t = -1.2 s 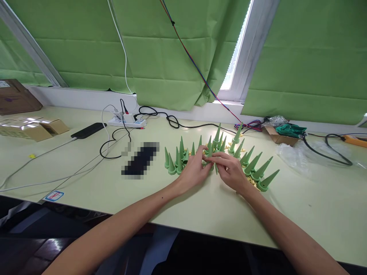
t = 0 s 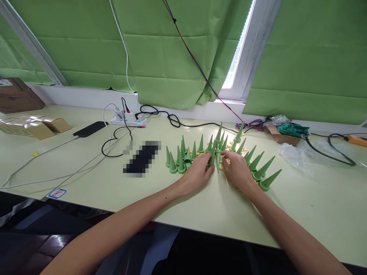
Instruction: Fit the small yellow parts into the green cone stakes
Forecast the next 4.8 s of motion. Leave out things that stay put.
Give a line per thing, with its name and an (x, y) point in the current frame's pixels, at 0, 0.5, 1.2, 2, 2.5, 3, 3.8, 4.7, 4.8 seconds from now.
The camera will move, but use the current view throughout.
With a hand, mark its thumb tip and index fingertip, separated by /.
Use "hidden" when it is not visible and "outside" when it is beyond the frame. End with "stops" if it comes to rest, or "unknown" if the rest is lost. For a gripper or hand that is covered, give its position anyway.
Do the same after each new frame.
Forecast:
left hand: (213, 166)/(212, 168) (210, 165)/(215, 158) (207, 161)/(213, 155) (208, 161)/(214, 156) (208, 162)/(215, 156) (211, 155)/(212, 155) (215, 155)/(214, 158) (213, 152)/(211, 161) (212, 151)/(210, 161)
right hand: (225, 159)/(220, 157) (226, 161)/(222, 160) (225, 163)/(221, 161) (224, 163)/(221, 163) (225, 162)/(221, 162) (223, 156)/(219, 156) (218, 158)/(214, 154) (217, 159)/(212, 158) (218, 158)/(214, 159)

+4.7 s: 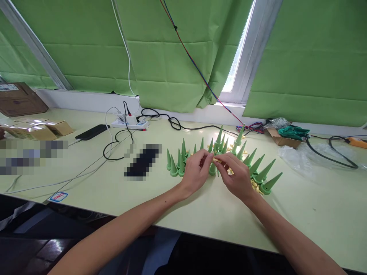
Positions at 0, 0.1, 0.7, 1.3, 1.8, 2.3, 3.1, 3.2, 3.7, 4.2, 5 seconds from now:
green cone stake: (212, 169) (212, 169) (214, 166) (216, 163) (208, 156) (208, 156) (210, 155) (211, 155) (212, 156) (213, 156) (216, 158)
small yellow part: (214, 159) (215, 158) (225, 152) (222, 153) (219, 157) (217, 158) (216, 158) (216, 158) (217, 158) (218, 159) hidden
left hand: (214, 155)/(211, 164) (213, 154)/(210, 164) (217, 172)/(217, 167) (217, 169)/(211, 172) (213, 152)/(206, 161) (214, 153)/(205, 162) (217, 157)/(213, 162) (217, 158)/(213, 163) (217, 160)/(213, 163) (218, 160)/(214, 163) (214, 157)/(218, 158)
right hand: (218, 162)/(213, 161) (219, 161)/(215, 161) (227, 154)/(225, 155) (226, 154)/(223, 157) (220, 158)/(219, 162) (218, 159)/(217, 164) (218, 159)/(217, 166) (218, 159)/(217, 166) (218, 158)/(221, 169) (219, 157)/(222, 171) (221, 154)/(226, 170)

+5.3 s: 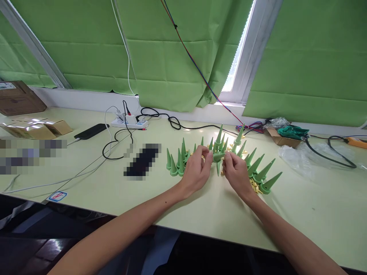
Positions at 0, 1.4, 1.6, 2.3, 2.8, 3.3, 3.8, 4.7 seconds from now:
left hand: (213, 153)/(211, 157) (225, 167)/(213, 168) (226, 168)/(214, 166) (219, 166)/(218, 160) (216, 151)/(215, 169) (220, 155)/(215, 168) (224, 161)/(218, 169) (224, 167)/(213, 171)

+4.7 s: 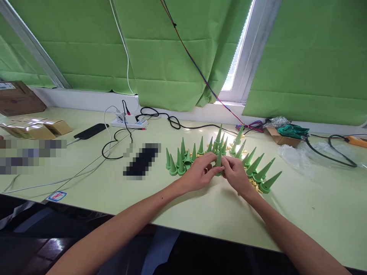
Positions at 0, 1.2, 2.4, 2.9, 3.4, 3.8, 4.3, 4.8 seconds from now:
left hand: (223, 167)/(212, 170) (216, 154)/(212, 162) (221, 159)/(214, 167) (221, 161)/(214, 165) (219, 162)/(219, 159) (219, 164)/(222, 157) (217, 164)/(223, 159) (217, 156)/(216, 163)
right hand: (220, 157)/(228, 170) (227, 150)/(229, 165) (223, 151)/(227, 166) (225, 152)/(226, 166) (224, 152)/(227, 167) (224, 152)/(229, 168) (223, 151)/(229, 167) (227, 150)/(230, 166)

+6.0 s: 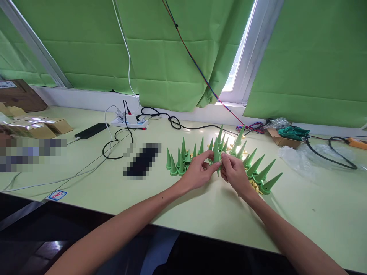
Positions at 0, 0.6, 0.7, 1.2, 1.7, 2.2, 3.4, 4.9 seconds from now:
green cone stake: (217, 155) (216, 160) (216, 162) (218, 164) (223, 159) (221, 165) (219, 160) (218, 160)
left hand: (222, 163)/(215, 164) (221, 169)/(218, 168) (221, 170)/(220, 169) (218, 169)/(223, 167) (219, 159)/(214, 157) (224, 158)/(217, 166) (223, 165)/(219, 161) (214, 161)/(213, 157)
right hand: (222, 153)/(227, 169) (219, 155)/(227, 172) (219, 156)/(227, 173) (219, 155)/(226, 172) (230, 149)/(231, 166) (227, 153)/(229, 168) stops

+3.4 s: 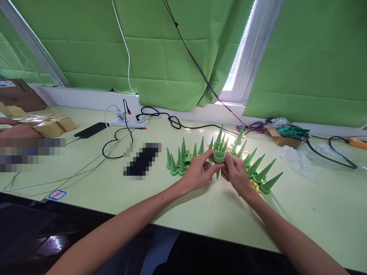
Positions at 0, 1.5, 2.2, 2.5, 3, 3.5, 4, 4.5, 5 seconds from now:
left hand: (223, 165)/(219, 160) (214, 160)/(213, 156) (219, 154)/(215, 166) (221, 156)/(216, 166) (224, 163)/(213, 166) (223, 164)/(209, 167) (220, 168)/(222, 168) stops
right hand: (225, 152)/(227, 169) (225, 152)/(227, 168) (222, 154)/(222, 169) (222, 154)/(222, 167) (221, 154)/(224, 169) stops

